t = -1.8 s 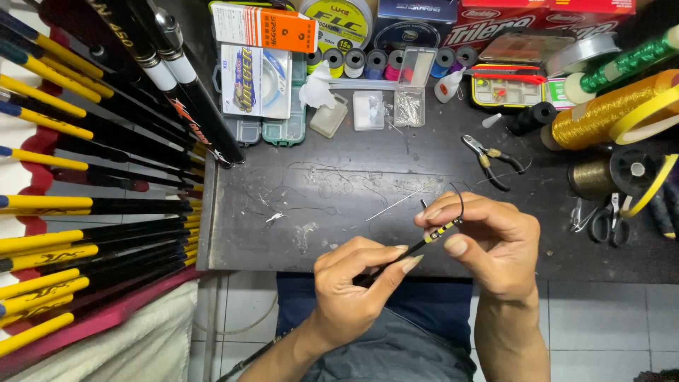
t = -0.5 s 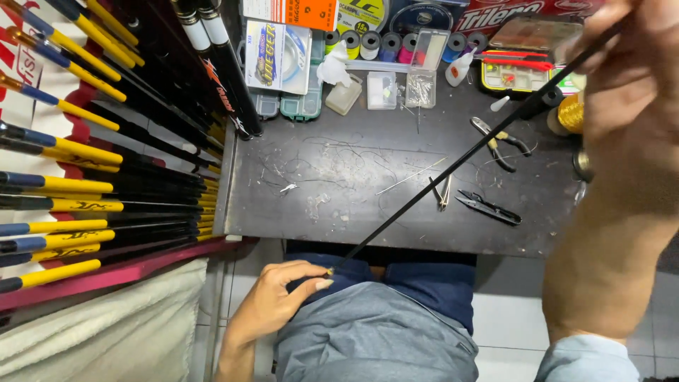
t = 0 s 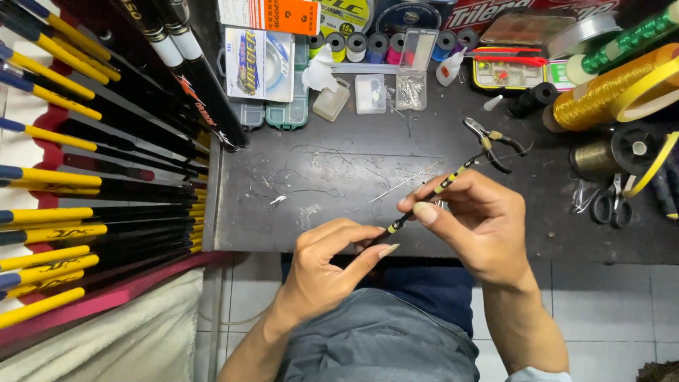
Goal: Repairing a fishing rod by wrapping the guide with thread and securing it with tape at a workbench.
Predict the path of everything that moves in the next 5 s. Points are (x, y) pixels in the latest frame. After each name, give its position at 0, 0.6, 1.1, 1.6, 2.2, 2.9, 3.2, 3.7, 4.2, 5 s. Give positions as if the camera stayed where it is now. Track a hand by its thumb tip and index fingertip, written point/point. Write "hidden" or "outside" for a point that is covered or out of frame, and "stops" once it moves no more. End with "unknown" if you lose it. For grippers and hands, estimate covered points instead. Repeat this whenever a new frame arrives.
black telescopic fishing rod tip with yellow bands: (401, 221) (440, 195) (439, 175) (435, 170) (434, 160) (449, 155) (449, 157) (452, 182) (445, 176) (437, 166)
roll of yellow tape: (647, 92) (647, 92) outside outside (511, 182) (489, 172) (490, 169) (484, 158) (492, 156) (508, 151)
left hand: (389, 249)/(382, 233) (430, 213)/(434, 191) (434, 196)/(439, 190) (431, 192)/(431, 170) (432, 173)/(433, 155) (436, 170)/(450, 148) (431, 171)/(452, 149) (440, 199)/(457, 168) (447, 190)/(445, 187) (448, 177)/(429, 170)
right hand: (419, 209)/(427, 202) (452, 187)/(457, 183) (658, 79)/outside (661, 79)/(664, 106) (532, 213)/(524, 193) (504, 202)/(493, 184) (503, 199)/(492, 184) (482, 170)/(505, 209) (486, 168)/(496, 203) (499, 170)/(509, 198)

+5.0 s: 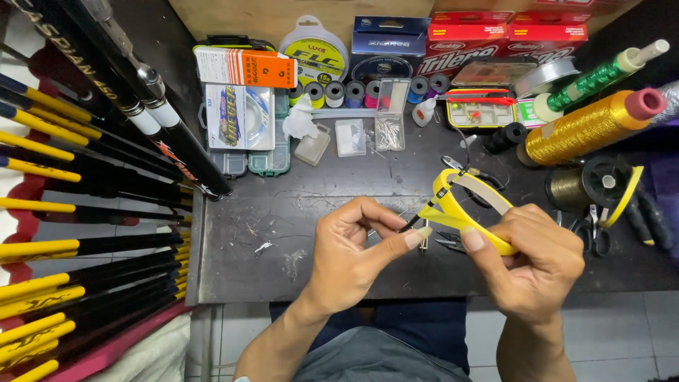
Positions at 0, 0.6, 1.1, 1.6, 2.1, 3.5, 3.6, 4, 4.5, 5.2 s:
black telescopic fishing rod tip with yellow bands: (410, 225) (426, 236) (428, 237) (425, 247) (434, 241) (379, 277) (381, 280) stops
roll of yellow tape: (475, 210) (457, 206) (461, 209) (457, 207) (463, 211) (396, 246) (400, 251) stops
left hand: (420, 236)/(402, 229) (423, 249)/(430, 254) (419, 248)/(421, 256) (436, 265)/(439, 255) (426, 251)/(431, 258) (371, 291)/(375, 281) (373, 294)/(378, 283) stops
right hand: (468, 230)/(481, 254) (455, 225)/(482, 261) (459, 227)/(472, 255) (460, 230)/(470, 253) (466, 233)/(465, 246) (411, 251)/(403, 240) (410, 260)/(403, 245) (412, 265)/(405, 256) (412, 262)/(401, 256) (413, 259)/(400, 255)

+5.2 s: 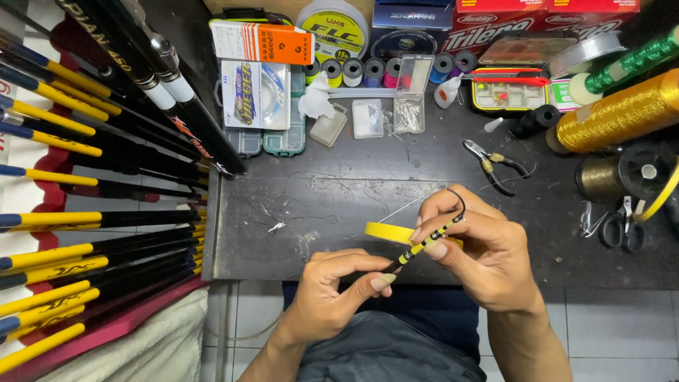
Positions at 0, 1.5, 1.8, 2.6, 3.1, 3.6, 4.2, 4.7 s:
black telescopic fishing rod tip with yellow bands: (395, 265) (396, 266) (398, 274) (427, 372) (408, 271) stops
roll of yellow tape: (413, 235) (418, 231) (425, 230) (442, 314) (431, 260) (429, 249) stops
left hand: (385, 278)/(393, 269) (391, 281)/(392, 269) (393, 289)/(396, 274) (415, 377)/(427, 358) (403, 285)/(406, 271) (402, 286)/(405, 270) (405, 288)/(406, 272) (401, 284)/(408, 270)
right hand: (427, 243)/(414, 239) (438, 241)/(426, 231) (451, 243)/(440, 232) (510, 333)/(479, 339) (455, 247)/(438, 242) (439, 266)/(436, 243) (444, 266)/(437, 245) (451, 253)/(440, 241)

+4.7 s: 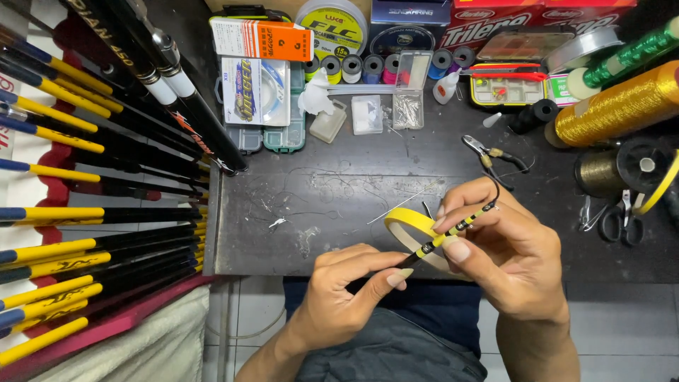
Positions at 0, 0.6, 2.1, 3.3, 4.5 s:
black telescopic fishing rod tip with yellow bands: (410, 261) (409, 261) (432, 199) (431, 140) (434, 130)
roll of yellow tape: (430, 240) (436, 232) (492, 137) (472, 72) (474, 35)
left hand: (401, 273)/(409, 259) (396, 273)/(410, 258) (437, 219)/(446, 147) (434, 161)/(479, 79) (440, 146)/(482, 62)
right hand: (450, 241)/(439, 230) (458, 234)/(447, 224) (541, 101)/(526, 90) (545, 77)/(575, 19) (473, 102)/(473, 111)

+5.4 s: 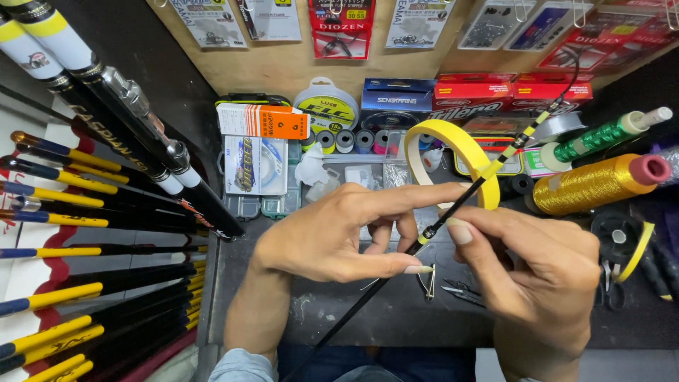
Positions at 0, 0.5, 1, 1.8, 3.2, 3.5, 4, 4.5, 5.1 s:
black telescopic fishing rod tip with yellow bands: (415, 247) (415, 246) (411, 244) (422, 249) (416, 266) (414, 268) (415, 268) (411, 277) (429, 258)
roll of yellow tape: (452, 168) (454, 169) (459, 178) (463, 192) (440, 234) (440, 234) (441, 236) (436, 231) (453, 214)
left hand: (419, 266)/(457, 191) (420, 267)/(456, 189) (416, 258)/(454, 185) (426, 269)/(454, 200) (419, 287)/(435, 212) (420, 285)/(434, 211) (418, 284)/(435, 209) (394, 320)/(432, 220) (456, 279)/(422, 239)
right hand: (457, 218)/(455, 225) (451, 221)/(453, 229) (471, 238)/(484, 228) (495, 184)/(483, 182) (448, 240)/(432, 236) (448, 240)/(431, 237) (448, 242)/(429, 237) (470, 227)/(452, 216) (486, 203)/(475, 199)

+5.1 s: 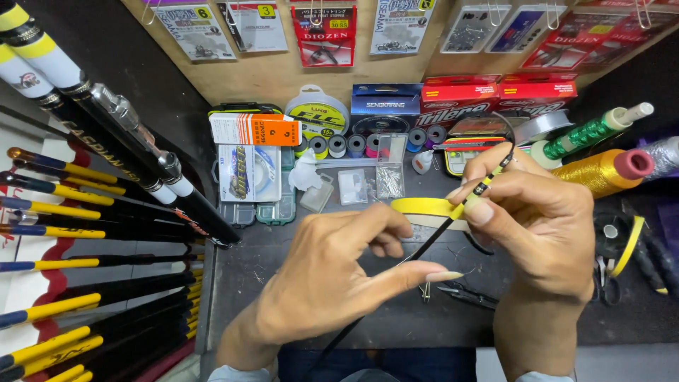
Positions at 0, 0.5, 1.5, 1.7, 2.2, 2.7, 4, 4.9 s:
black telescopic fishing rod tip with yellow bands: (414, 257) (411, 231) (394, 222) (399, 221) (380, 205) (380, 213) (381, 237) (395, 235)
roll of yellow tape: (437, 213) (452, 209) (451, 167) (447, 162) (445, 165) (442, 173) (444, 218) (458, 220)
black thread snips: (468, 295) (468, 295) (468, 295) (468, 295) (468, 295) (468, 295) (469, 307) (486, 181)
left hand: (437, 276)/(405, 238) (424, 237)/(417, 220) (413, 199)/(429, 215) (414, 196)/(435, 218) (422, 180)/(408, 176) (426, 192)/(410, 184) (429, 216)/(420, 224) (441, 224)/(436, 223)
right hand: (468, 202)/(458, 198) (489, 183)/(473, 186) (445, 185)/(476, 217) (442, 182)/(469, 213) (451, 189)/(445, 205) (442, 187)/(441, 204) (460, 315)/(462, 295) (483, 202)/(498, 173)

